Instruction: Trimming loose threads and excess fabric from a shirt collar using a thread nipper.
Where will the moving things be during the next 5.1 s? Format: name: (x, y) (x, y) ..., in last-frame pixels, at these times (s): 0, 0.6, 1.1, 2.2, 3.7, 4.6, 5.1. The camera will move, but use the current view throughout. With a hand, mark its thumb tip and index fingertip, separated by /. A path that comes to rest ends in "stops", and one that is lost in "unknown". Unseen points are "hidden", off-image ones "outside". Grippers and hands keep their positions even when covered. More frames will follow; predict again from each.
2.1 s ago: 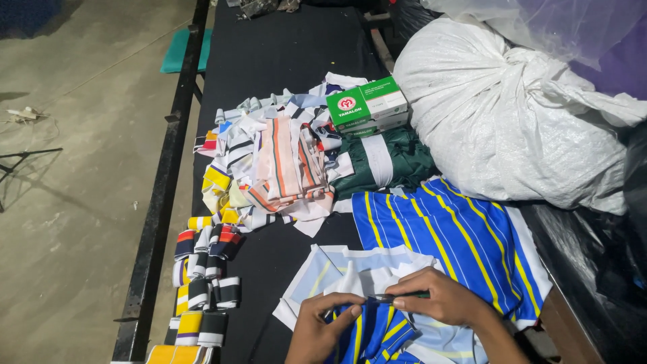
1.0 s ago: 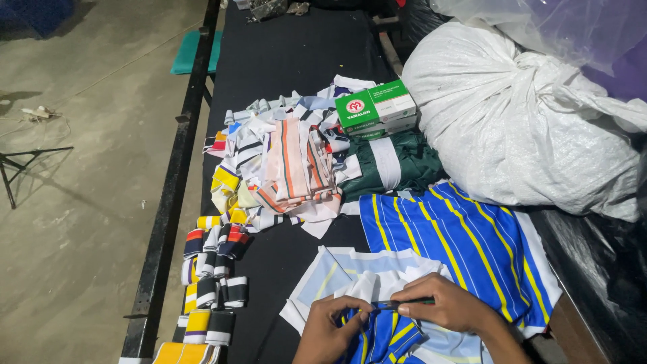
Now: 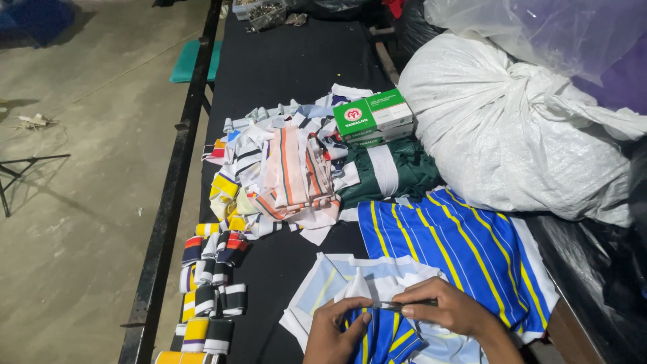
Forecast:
left hand: (370, 312)/(373, 304) (371, 311)/(374, 303) (378, 316)/(380, 305) (378, 315)/(382, 304) (368, 311)/(369, 305) (377, 319)/(378, 303) (383, 321)/(382, 302)

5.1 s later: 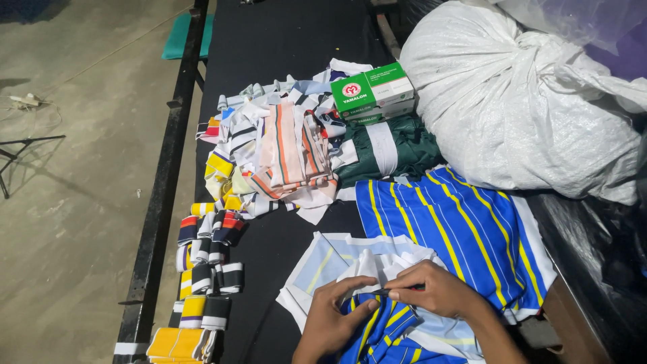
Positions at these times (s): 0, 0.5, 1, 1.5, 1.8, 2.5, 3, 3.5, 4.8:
left hand: (378, 300)/(377, 282) (376, 300)/(376, 281) (378, 302)/(380, 281) (362, 290)/(370, 280) (349, 288)/(358, 268) (350, 285)/(357, 285) (361, 293)/(362, 283) (366, 291)/(366, 282) (370, 296)/(371, 285)

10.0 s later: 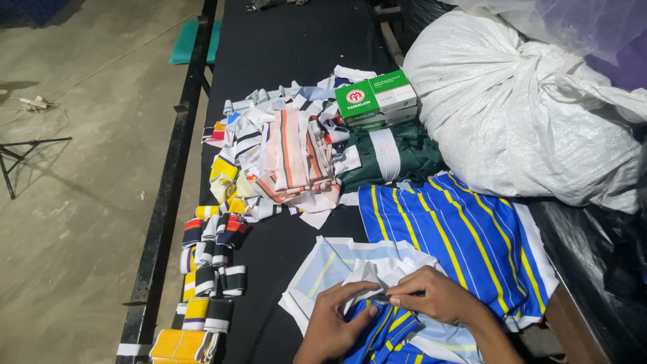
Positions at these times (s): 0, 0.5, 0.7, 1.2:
right hand: (389, 300)/(380, 299) (389, 301)/(384, 305) (390, 300)/(383, 300) (388, 300)/(398, 312)

